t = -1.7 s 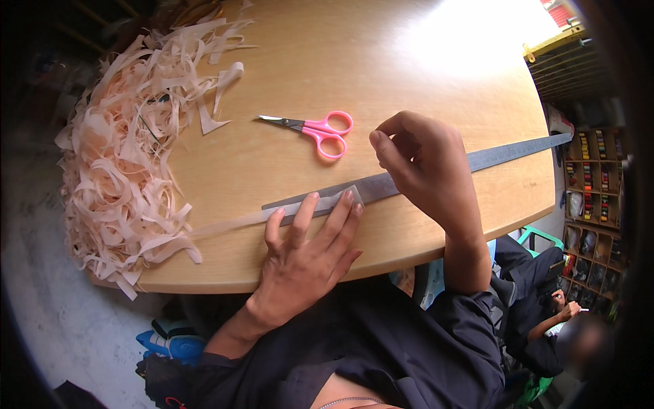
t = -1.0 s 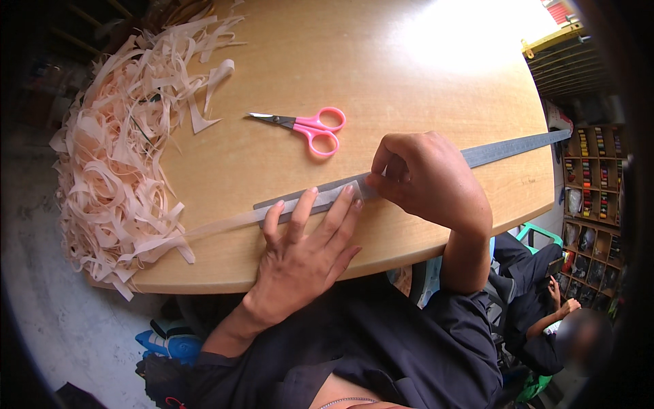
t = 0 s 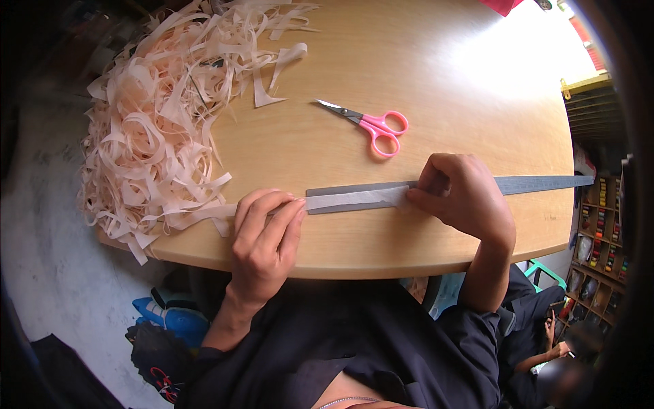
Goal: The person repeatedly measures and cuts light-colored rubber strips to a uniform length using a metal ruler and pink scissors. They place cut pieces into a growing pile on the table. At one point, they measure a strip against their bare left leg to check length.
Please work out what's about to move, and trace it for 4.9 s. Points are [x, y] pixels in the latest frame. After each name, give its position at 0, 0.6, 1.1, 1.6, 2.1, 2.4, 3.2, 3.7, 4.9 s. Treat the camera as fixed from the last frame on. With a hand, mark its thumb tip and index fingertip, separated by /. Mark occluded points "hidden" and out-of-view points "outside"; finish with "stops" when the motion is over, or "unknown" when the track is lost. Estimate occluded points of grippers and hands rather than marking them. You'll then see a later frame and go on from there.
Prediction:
pink-handled scissors: [366, 123] [366, 123] [366, 123] [363, 123] [389, 132] [386, 133] [350, 251] [349, 246] [435, 124]
pale rubber strip with flared end: [322, 201] [322, 200] [322, 201] [323, 201] [325, 192] [320, 189] [303, 187] [205, 211] [195, 206]
left hand: [297, 212]/[299, 201] [300, 208]/[299, 198] [300, 207]/[298, 201] [305, 205]/[302, 200] [307, 196]/[306, 189] [304, 193]/[300, 187] [291, 197]/[285, 188] [292, 207]/[296, 198] [267, 185]/[263, 176]
right hand: [415, 197]/[431, 192] [417, 195]/[431, 194] [415, 192]/[428, 190] [389, 139]/[396, 124] [422, 139]/[417, 128] [402, 155]/[410, 141] [342, 278]/[382, 296] [341, 269]/[378, 294] [447, 137]/[450, 134]

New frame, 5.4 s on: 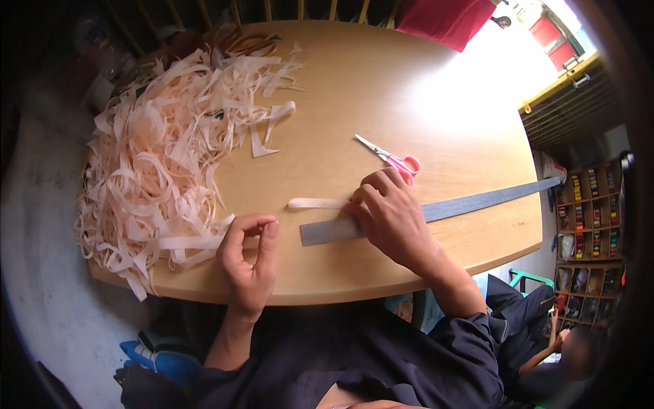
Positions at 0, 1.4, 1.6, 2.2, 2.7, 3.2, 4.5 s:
pale rubber strip with flared end: [204, 242] [209, 246] [208, 245] [222, 251] [221, 250] [276, 230] [285, 246]
left hand: [270, 225]/[267, 222] [293, 241]/[286, 237] [294, 236]/[288, 231] [306, 262]/[302, 238] [308, 257]/[311, 242] [315, 269]/[319, 254] [373, 278]/[370, 235]
right hand: [354, 208]/[356, 199] [494, 285]/[493, 295] [550, 238]/[542, 238] [318, 258]/[319, 243] [333, 245]/[334, 238] [370, 212]/[377, 223] [396, 199]/[403, 198]

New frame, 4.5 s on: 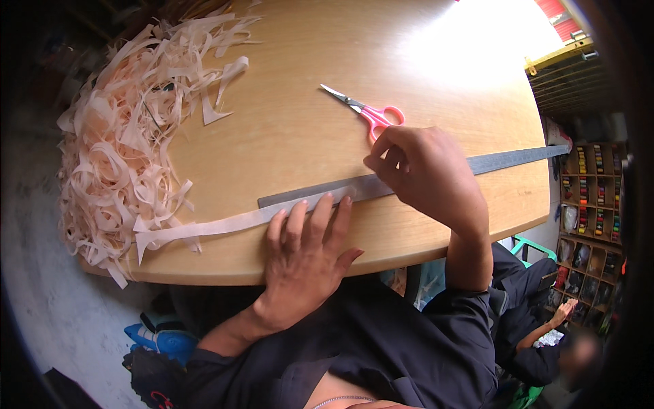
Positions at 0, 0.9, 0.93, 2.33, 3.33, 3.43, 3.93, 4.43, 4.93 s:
pink-handled scissors: [367, 112] [367, 112] [367, 112] [367, 112] [367, 112] [368, 113] [379, 101] [322, 184] [300, 251]
pale rubber strip with flared end: [250, 219] [254, 223] [254, 223] [268, 212] [268, 211] [269, 211] [264, 200] [260, 194] [261, 208]
left hand: [354, 251]/[347, 203] [356, 251]/[353, 210] [356, 251]/[353, 209] [259, 224]/[256, 212] [255, 217]/[251, 212] [256, 218]/[251, 212] [251, 205]/[247, 200] [248, 200]/[243, 195] [255, 211]/[250, 205]
right hand: [376, 159]/[386, 157] [374, 188]/[383, 181] [373, 189]/[382, 182] [374, 189]/[382, 181] [387, 141]/[390, 134] [389, 127]/[395, 122] [395, 122]/[395, 112] [326, 212]/[318, 204] [306, 252]/[327, 284]

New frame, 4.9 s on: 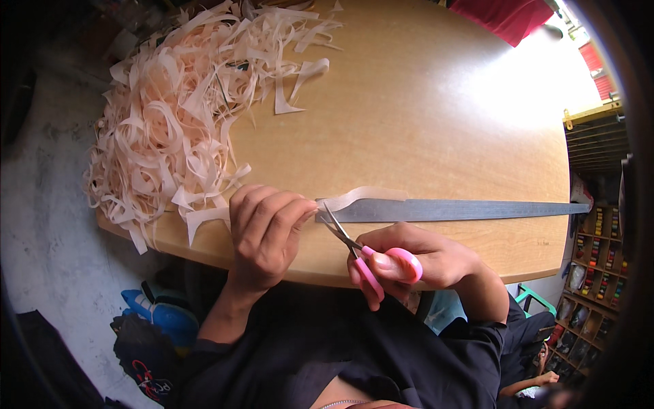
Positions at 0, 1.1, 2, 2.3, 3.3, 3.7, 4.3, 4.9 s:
pink-handled scissors: [362, 256] [360, 247] [407, 182] [567, 269] [467, 339] [523, 306] [515, 232] [463, 241]
pale rubber strip with flared end: [317, 208] [207, 215] [201, 218] [213, 217] [249, 216] [304, 213] [329, 212] [330, 215]
short straight rubber piece: hidden [355, 203] [362, 170] [574, 213] hidden hidden hidden hidden
left hand: [309, 209]/[308, 202] [298, 213]/[306, 208] [273, 198]/[266, 190] [297, 203]/[296, 193] [342, 221]/[358, 203] [393, 225]/[414, 204] [387, 265]/[397, 220] [384, 261]/[399, 224]
right hand: [366, 257]/[366, 291] [355, 274]/[361, 271] [398, 184]/[404, 171] [550, 243]/[557, 248] [465, 336]/[466, 341] [525, 294]/[525, 303] [497, 218]/[510, 219] [429, 228]/[451, 222]

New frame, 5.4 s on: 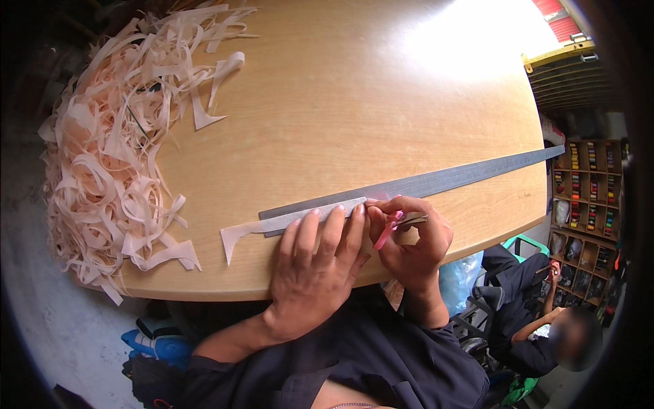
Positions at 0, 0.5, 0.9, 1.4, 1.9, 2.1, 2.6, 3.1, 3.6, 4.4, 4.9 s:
pink-handled scissors: [396, 222] [421, 217] [404, 214] [407, 212] [336, 306] [310, 306] [318, 284] [376, 232] [473, 271] [469, 287] [449, 294]
pale rubber strip with flared end: [284, 220] [286, 220] [305, 217] [290, 222] [288, 220] [291, 232] [266, 238] hidden hidden hidden [410, 269]
short straight rubber piece: hidden hidden hidden hidden hidden hidden [320, 230] [337, 214] [476, 258] hidden hidden
left hand: [361, 251]/[360, 212] [357, 252]/[363, 212] [314, 251]/[308, 219] [257, 234]/[254, 223] [262, 234]/[258, 224] [266, 244]/[263, 235] [259, 243]/[252, 236] [252, 237]/[247, 231] [352, 237]/[357, 226] [382, 220]/[375, 207] [399, 273]/[398, 247]
right hand: [373, 209]/[388, 204] [385, 207]/[403, 203] [375, 207]/[392, 205] [378, 206]/[394, 206] [332, 336]/[328, 325] [305, 323]/[310, 335] [298, 314]/[309, 306] [361, 240]/[373, 238] [472, 261]/[466, 264] [472, 277]/[469, 281] [400, 281]/[438, 271]

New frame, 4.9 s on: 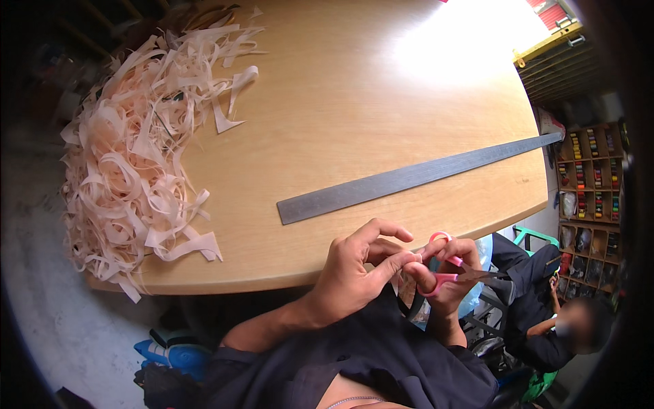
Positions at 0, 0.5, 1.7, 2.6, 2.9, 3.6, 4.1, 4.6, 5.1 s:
pink-handled scissors: [457, 272] [506, 268] hidden [543, 233] [528, 172] [397, 103] [504, 87] [543, 101] [556, 120]
long pale rubber strip: hidden hidden [169, 190] [87, 167] [34, 125] [312, 107] [294, 84] [332, 94] [337, 100]
left hand: [407, 255]/[404, 231] [367, 243]/[366, 221] [165, 201]/[162, 198] [69, 162]/[75, 145] unknown
right hand: [409, 264]/[444, 252] [508, 255]/[510, 261] [428, 286]/[434, 288] [537, 219]/[541, 224] [505, 153]/[508, 143] [336, 113]/[372, 108] [454, 56]/[470, 62] [515, 70]/[528, 85] [545, 106]/[552, 119]

